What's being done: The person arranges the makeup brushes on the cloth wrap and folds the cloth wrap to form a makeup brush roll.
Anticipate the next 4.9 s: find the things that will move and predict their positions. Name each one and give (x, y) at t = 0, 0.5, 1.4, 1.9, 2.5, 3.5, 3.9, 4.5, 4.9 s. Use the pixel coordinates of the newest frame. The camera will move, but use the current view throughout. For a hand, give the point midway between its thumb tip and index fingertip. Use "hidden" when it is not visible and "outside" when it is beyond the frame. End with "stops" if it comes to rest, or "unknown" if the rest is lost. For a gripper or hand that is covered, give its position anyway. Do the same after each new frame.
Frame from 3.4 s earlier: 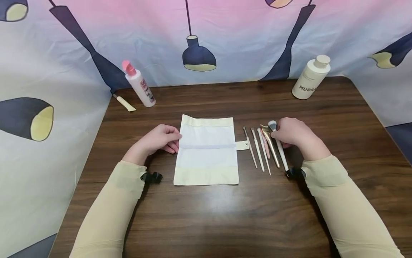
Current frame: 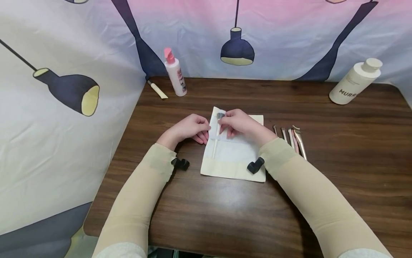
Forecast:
gold contour brush: (301, 145) (301, 145) (301, 145) (301, 145) (310, 150) (311, 147) (310, 140) (308, 131) (296, 125)
right hand: (215, 124) (215, 127) (256, 125) (292, 128) (296, 135) (295, 138) (294, 130) (293, 118) (283, 111)

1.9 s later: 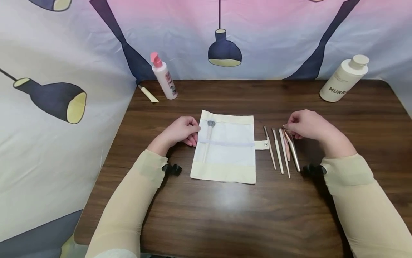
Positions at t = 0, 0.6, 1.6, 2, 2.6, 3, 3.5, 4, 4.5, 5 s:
gold contour brush: (292, 150) (298, 151) (299, 147) (297, 140) (295, 131) (282, 125) (251, 119) (228, 120) (222, 121) (220, 128)
right hand: (282, 127) (286, 134) (285, 138) (284, 129) (282, 117) (272, 111) (245, 106) (226, 106) (221, 109) (218, 115)

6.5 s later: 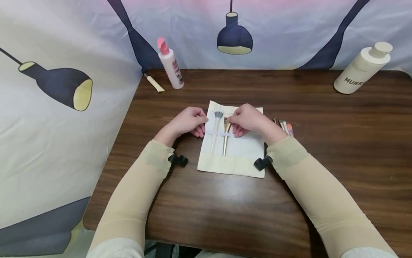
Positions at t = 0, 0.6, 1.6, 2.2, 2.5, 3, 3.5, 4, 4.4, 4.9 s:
short pink brush with orange bristles: (295, 142) (295, 142) (295, 142) (295, 140) (299, 140) (300, 136) (298, 129) (278, 120) (242, 117) (240, 120)
right hand: (225, 124) (228, 126) (275, 115) (289, 134) (289, 134) (290, 131) (288, 122) (271, 109) (240, 107) (237, 113)

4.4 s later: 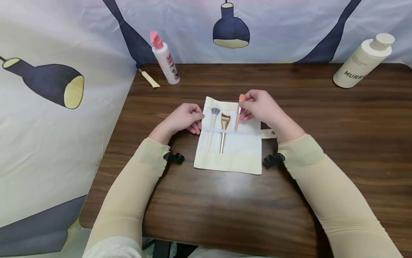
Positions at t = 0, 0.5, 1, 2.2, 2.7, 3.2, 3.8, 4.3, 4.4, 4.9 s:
short pink brush with orange bristles: (239, 113) (237, 117) (233, 129) (234, 133) stops
slim white eyeshadow brush: (290, 144) (290, 144) (290, 144) (290, 144) (290, 144) (290, 144) (291, 142) (298, 137) (298, 137) (296, 132)
right hand: (236, 103) (233, 109) (231, 120) (232, 121) (244, 111) (279, 123) (283, 125) (286, 123) (285, 123) (283, 116)

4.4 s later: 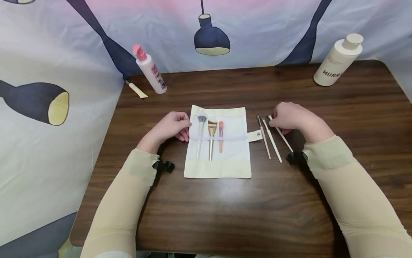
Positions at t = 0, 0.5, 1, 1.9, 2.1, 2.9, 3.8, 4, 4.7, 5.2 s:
slim white eyeshadow brush: (283, 137) (280, 132) (271, 127) (233, 111) (231, 115) (228, 132) (228, 137) stops
right hand: (270, 123) (267, 117) (261, 109) (232, 95) (228, 101) (222, 113) (224, 116) (231, 109) (262, 122) (263, 128)

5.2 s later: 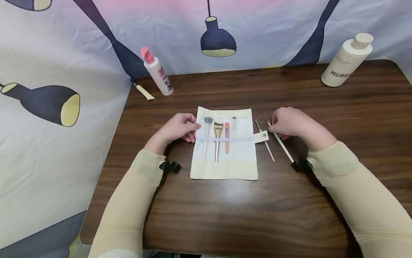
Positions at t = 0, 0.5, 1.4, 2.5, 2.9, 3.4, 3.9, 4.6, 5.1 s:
slim cream brush with brown tip: (281, 142) (278, 138) (246, 116) (242, 121) (241, 126) (240, 131) (240, 137) stops
right hand: (269, 129) (267, 122) (243, 99) (238, 107) (236, 111) (234, 115) (234, 121) (251, 117) (253, 125)

